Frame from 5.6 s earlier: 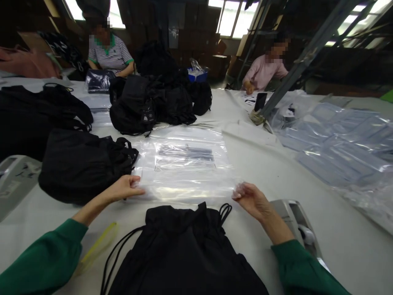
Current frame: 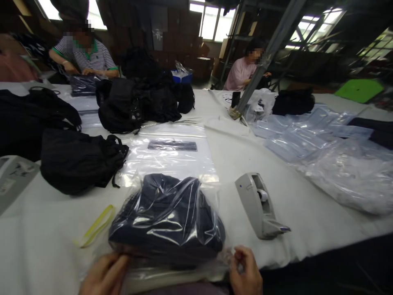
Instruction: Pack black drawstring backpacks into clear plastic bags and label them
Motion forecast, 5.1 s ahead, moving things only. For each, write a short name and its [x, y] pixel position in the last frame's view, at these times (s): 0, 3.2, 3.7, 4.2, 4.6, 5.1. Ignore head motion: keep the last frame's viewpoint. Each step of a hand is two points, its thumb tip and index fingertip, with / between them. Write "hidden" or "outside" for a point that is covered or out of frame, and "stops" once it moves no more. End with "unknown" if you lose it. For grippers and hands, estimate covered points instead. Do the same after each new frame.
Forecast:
black drawstring backpack: [167, 221] [168, 194] [169, 184] [170, 175] [173, 168] [176, 165]
clear plastic bag: [167, 228] [170, 197] [171, 185] [171, 175] [173, 168] [176, 164]
right hand: [231, 256]/[230, 252] [191, 198]/[181, 196] unknown

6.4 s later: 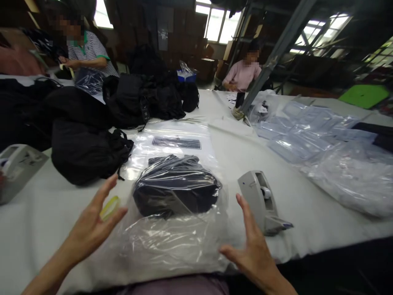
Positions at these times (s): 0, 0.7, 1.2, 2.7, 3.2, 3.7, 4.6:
clear plastic bag: [172, 215] [178, 225] [179, 229] [174, 235] [174, 235] [177, 236] [178, 230]
left hand: [126, 199]/[116, 171] [145, 266]/[153, 239] [106, 254]/[111, 244] unknown
right hand: [214, 230]/[236, 194] outside outside unknown

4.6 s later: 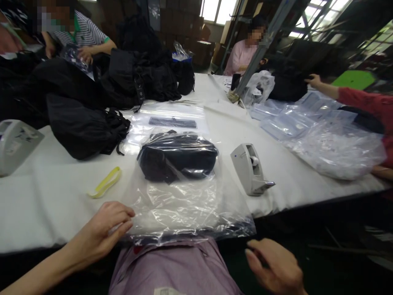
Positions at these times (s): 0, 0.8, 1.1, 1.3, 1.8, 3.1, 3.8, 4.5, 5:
clear plastic bag: [179, 187] [185, 180] [184, 179] [181, 180] [182, 185] [183, 175] [186, 186] [176, 180] [177, 173]
left hand: [125, 221]/[127, 225] [155, 163]/[148, 160] [155, 164]/[148, 163] [157, 165]/[148, 164] [145, 208]/[133, 180] unknown
right hand: [244, 243]/[243, 239] [182, 192]/[174, 185] [179, 193]/[171, 185] [173, 196]/[164, 193] [231, 234]/[229, 217] [227, 184]/[222, 175] [259, 207]/[254, 191] [204, 229]/[192, 200] [213, 185]/[205, 185]

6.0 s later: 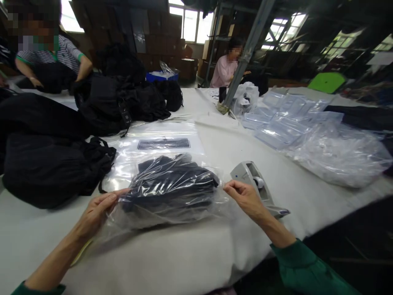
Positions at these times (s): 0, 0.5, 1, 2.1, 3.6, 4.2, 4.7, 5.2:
black drawstring backpack: [170, 191] [171, 190] [170, 191] [175, 188] [170, 195] [167, 199] [164, 190] [166, 186]
clear plastic bag: [170, 195] [170, 196] [169, 198] [174, 193] [171, 202] [168, 204] [164, 195] [166, 188]
strip of clear tape: hidden hidden hidden hidden [294, 239] [191, 199] hidden hidden
left hand: [117, 193]/[127, 191] [123, 198]/[132, 201] [128, 199]/[125, 182] [188, 208]/[186, 197] [181, 205]/[183, 199] [182, 202]/[180, 199] [183, 202]/[180, 202] [191, 197]/[180, 197]
right hand: [225, 186]/[226, 193] [234, 170]/[233, 172] [207, 182]/[202, 176] [210, 192]/[206, 190] [297, 243]/[296, 254] [201, 207]/[208, 210] [198, 196]/[191, 185] [193, 186]/[187, 179]

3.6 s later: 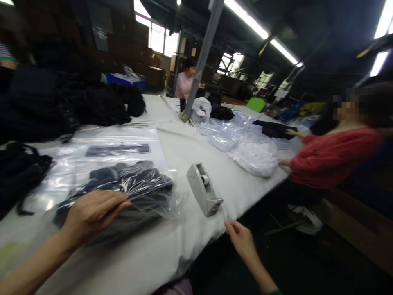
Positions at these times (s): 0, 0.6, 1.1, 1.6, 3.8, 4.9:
black drawstring backpack: [117, 197] [110, 201] [108, 192] [111, 188] [124, 202] [98, 204]
clear plastic bag: [117, 203] [111, 206] [108, 197] [111, 190] [125, 206] [101, 207]
strip of clear tape: [225, 216] [135, 195] hidden hidden hidden hidden
left hand: [128, 204]/[131, 198] [127, 200]/[127, 198] [127, 200]/[126, 201] [137, 195]/[128, 197] [71, 215]/[67, 212] [85, 206]/[74, 198]
right hand: [226, 217]/[227, 227] [144, 201]/[150, 202] [145, 192]/[138, 184] [139, 184]/[134, 178] [224, 215]/[226, 221] unknown

